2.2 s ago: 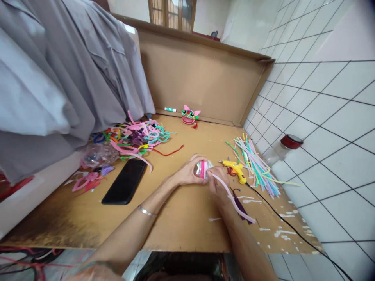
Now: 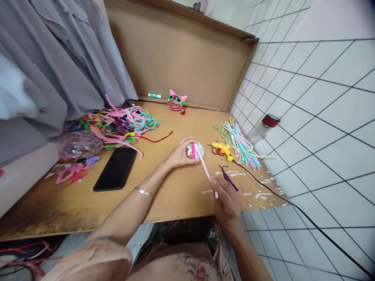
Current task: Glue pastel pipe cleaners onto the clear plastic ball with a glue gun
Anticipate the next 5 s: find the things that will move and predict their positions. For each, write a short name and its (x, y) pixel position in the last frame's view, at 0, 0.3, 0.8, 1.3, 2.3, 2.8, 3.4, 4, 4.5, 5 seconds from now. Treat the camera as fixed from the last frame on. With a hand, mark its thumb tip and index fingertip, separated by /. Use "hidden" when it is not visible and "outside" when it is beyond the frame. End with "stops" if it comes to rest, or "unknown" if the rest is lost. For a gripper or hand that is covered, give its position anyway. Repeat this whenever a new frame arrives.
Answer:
pale pink pipe cleaner: (207, 172) (208, 169) (208, 170) (205, 174) (207, 174) (209, 150) (207, 146) (218, 156) (210, 165) (195, 165)
right hand: (216, 191)/(213, 183) (214, 189)/(212, 183) (211, 197)/(212, 193) (206, 201)/(208, 200) (215, 200)/(215, 210) (210, 174)/(209, 173) (199, 145)/(199, 141) (200, 145)/(195, 143) (198, 147)/(195, 144) (197, 147)/(197, 139)

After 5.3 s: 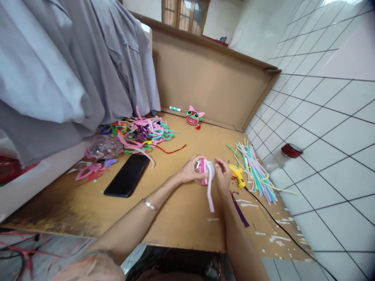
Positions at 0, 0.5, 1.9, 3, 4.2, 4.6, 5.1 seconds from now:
pale pink pipe cleaner: (209, 185) (220, 180) (223, 172) (221, 176) stops
yellow glue gun: (237, 172) (232, 168) (230, 161) stops
right hand: (216, 165)/(215, 161) (232, 168)/(240, 169) (230, 167)/(233, 163) (230, 168)/(232, 164) stops

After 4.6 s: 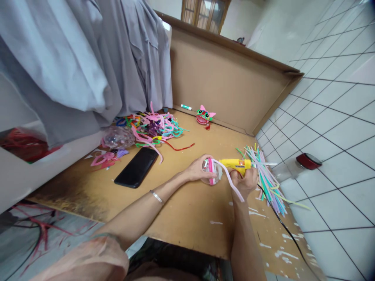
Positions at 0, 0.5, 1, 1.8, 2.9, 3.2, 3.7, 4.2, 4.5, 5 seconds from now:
pale pink pipe cleaner: (230, 179) (231, 180) (229, 181) (231, 181) (229, 183) (230, 185) (230, 184) (227, 184) (226, 185) (227, 182)
yellow glue gun: (237, 164) (238, 165) (238, 164) (238, 165) (238, 165) (243, 165) (240, 164) (247, 168) (243, 172) (248, 173)
right hand: (239, 172)/(239, 170) (239, 172)/(240, 171) (239, 172)/(239, 172) (239, 172)/(240, 172) (239, 173)/(240, 172) (240, 172)/(243, 175) (238, 172)/(240, 173) (239, 170)/(248, 173) (238, 174)/(248, 174) (226, 170)/(232, 162)

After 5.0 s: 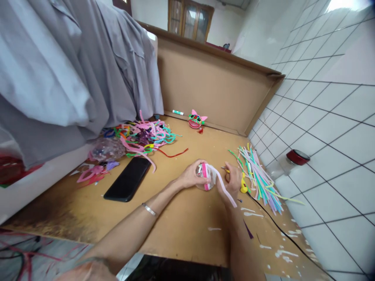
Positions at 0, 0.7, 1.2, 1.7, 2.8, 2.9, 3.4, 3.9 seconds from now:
pale pink pipe cleaner: (223, 185) (233, 189) (235, 187) stops
right hand: (220, 173)/(225, 164) (217, 175)/(214, 171) (216, 175)/(212, 173) (217, 175)/(211, 173) (215, 176)/(209, 175) stops

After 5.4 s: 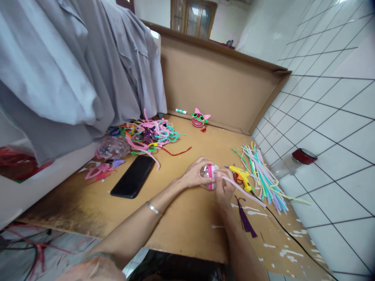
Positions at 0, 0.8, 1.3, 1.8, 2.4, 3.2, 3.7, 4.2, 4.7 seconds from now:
pale pink pipe cleaner: (240, 188) (240, 188) (240, 189) (240, 189) (240, 189) (223, 188) (225, 188) (232, 188) (235, 180)
left hand: (215, 181)/(214, 167) (215, 182)/(214, 164) (215, 182)/(214, 165) (216, 182)/(215, 167) (216, 189)/(216, 168) (212, 182)/(212, 164) (211, 183)/(212, 166) (212, 185)/(213, 168) (212, 186)/(214, 169)
right hand: (219, 174)/(214, 174) (219, 174)/(214, 175) (220, 174)/(214, 174) (219, 174)/(214, 174) (220, 174)/(214, 173) (215, 176)/(217, 164) (216, 174)/(215, 168) (216, 174)/(213, 171) (222, 175)/(217, 174)

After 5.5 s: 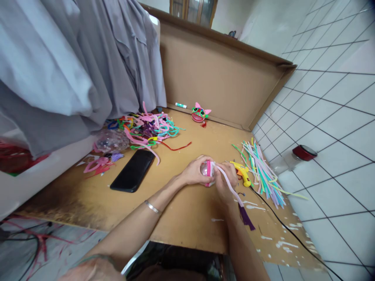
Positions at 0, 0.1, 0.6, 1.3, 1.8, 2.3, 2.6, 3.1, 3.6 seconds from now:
pale pink pipe cleaner: (229, 185) (232, 182) (223, 183) (220, 162) (217, 162) stops
yellow glue gun: (242, 170) (242, 170) (242, 170) (239, 167) (245, 161) (236, 161) stops
left hand: (212, 180)/(213, 163) (212, 180)/(213, 163) (212, 178)/(211, 162) (211, 173)/(207, 159) stops
right hand: (216, 169)/(214, 166) (217, 169)/(214, 167) (215, 168)/(213, 166) (235, 170)/(247, 173) (239, 166)/(244, 168) (234, 166)/(237, 170) stops

